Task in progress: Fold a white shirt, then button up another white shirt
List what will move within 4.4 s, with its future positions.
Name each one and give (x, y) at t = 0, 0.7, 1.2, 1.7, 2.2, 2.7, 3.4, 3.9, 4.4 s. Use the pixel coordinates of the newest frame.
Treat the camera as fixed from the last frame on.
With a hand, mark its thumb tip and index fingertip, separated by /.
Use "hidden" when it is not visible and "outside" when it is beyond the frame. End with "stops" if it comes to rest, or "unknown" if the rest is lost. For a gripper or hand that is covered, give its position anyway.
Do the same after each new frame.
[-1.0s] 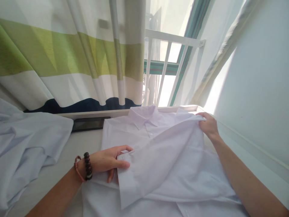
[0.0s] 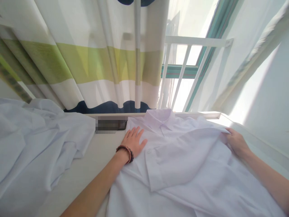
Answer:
white collared shirt: (181, 168) (182, 168) (180, 165) (179, 165) (179, 164) (182, 158) (183, 161) (184, 157) (183, 164)
left hand: (146, 140)/(142, 131) (146, 140)/(143, 131) (150, 146)/(145, 131) (147, 144)/(143, 130) (182, 128)/(180, 127) (195, 120)/(193, 126) (200, 138)/(197, 133) (216, 120)/(207, 130) (218, 133)/(210, 131)
right hand: (222, 132)/(218, 131) (227, 138)/(225, 138) unknown

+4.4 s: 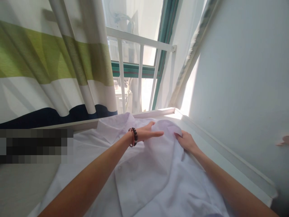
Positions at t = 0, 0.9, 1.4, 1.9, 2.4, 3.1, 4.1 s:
white collared shirt: (140, 172) (139, 182) (139, 182) (139, 179) (140, 173) (141, 165) (141, 164)
left hand: (163, 134)/(161, 131) (106, 182)/(120, 157) outside/(91, 195) (133, 165)/(138, 148) (154, 135)/(149, 138) (159, 115)/(159, 117) (159, 113)/(159, 113)
right hand: (176, 134)/(173, 136) (179, 137)/(174, 136) (179, 138)/(174, 136) (179, 140)/(176, 139) (178, 142)/(174, 137) (181, 139)/(178, 138) (181, 135)/(180, 133)

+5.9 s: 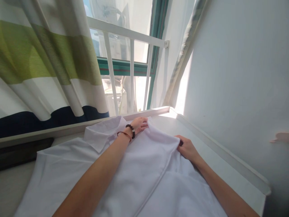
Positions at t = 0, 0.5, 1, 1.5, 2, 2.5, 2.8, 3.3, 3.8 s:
white collared shirt: (130, 176) (131, 183) (129, 187) (132, 191) (131, 192) (132, 195) (129, 199) (127, 203) (125, 198)
left hand: (151, 121)/(150, 121) (149, 134)/(147, 131) (126, 169)/(138, 146) (119, 172)/(131, 139) (112, 180)/(125, 147) (107, 157)/(108, 156) (55, 175)/(64, 163) (53, 152)/(53, 153) (63, 150)/(61, 149)
right hand: (175, 144)/(170, 141) (174, 143)/(172, 142) (173, 142)/(172, 142) (175, 143)/(171, 142) (176, 144)/(172, 141) (182, 187)/(188, 189) (182, 180)/(194, 183) (190, 188)/(204, 189) (196, 178)/(197, 178)

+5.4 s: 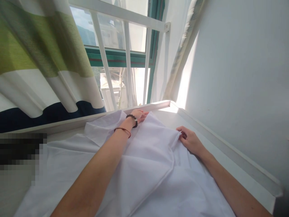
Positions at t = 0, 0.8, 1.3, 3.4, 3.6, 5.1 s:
white collared shirt: (131, 174) (127, 189) (124, 195) (134, 171) (133, 171) (131, 173)
left hand: (151, 117)/(150, 115) (104, 190)/(105, 160) outside/(85, 193) (151, 109)/(150, 109) unknown
right hand: (179, 135)/(176, 134) (179, 138)/(174, 134) (179, 138)/(174, 135) (180, 138)/(178, 138) (181, 137)/(177, 138) (175, 139)/(169, 136)

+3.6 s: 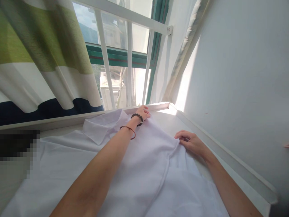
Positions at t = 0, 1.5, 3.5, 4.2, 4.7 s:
white collared shirt: (128, 174) (126, 175) (127, 177) (126, 173) (121, 199)
right hand: (178, 140)/(175, 141) (173, 142)/(166, 138) (131, 121)/(128, 119) (135, 112)/(134, 107) (110, 160)/(107, 153)

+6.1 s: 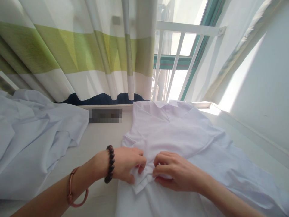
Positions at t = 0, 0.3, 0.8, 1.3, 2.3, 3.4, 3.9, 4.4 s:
white collared shirt: (183, 162) (183, 162) (180, 160) (179, 159) stops
left hand: (132, 184)/(139, 177) (134, 180)/(139, 175) (135, 179)/(139, 174) (139, 163)/(141, 164) (139, 159)/(139, 157) (141, 169)/(143, 168) (141, 169)/(143, 167) (140, 174)/(143, 171)
right hand: (157, 179)/(154, 180) (155, 184)/(149, 185) (150, 185)/(144, 185) (152, 181)/(145, 183) (144, 174)/(141, 169) (149, 171)/(144, 173) (151, 169)/(145, 171) (149, 169)/(147, 173)

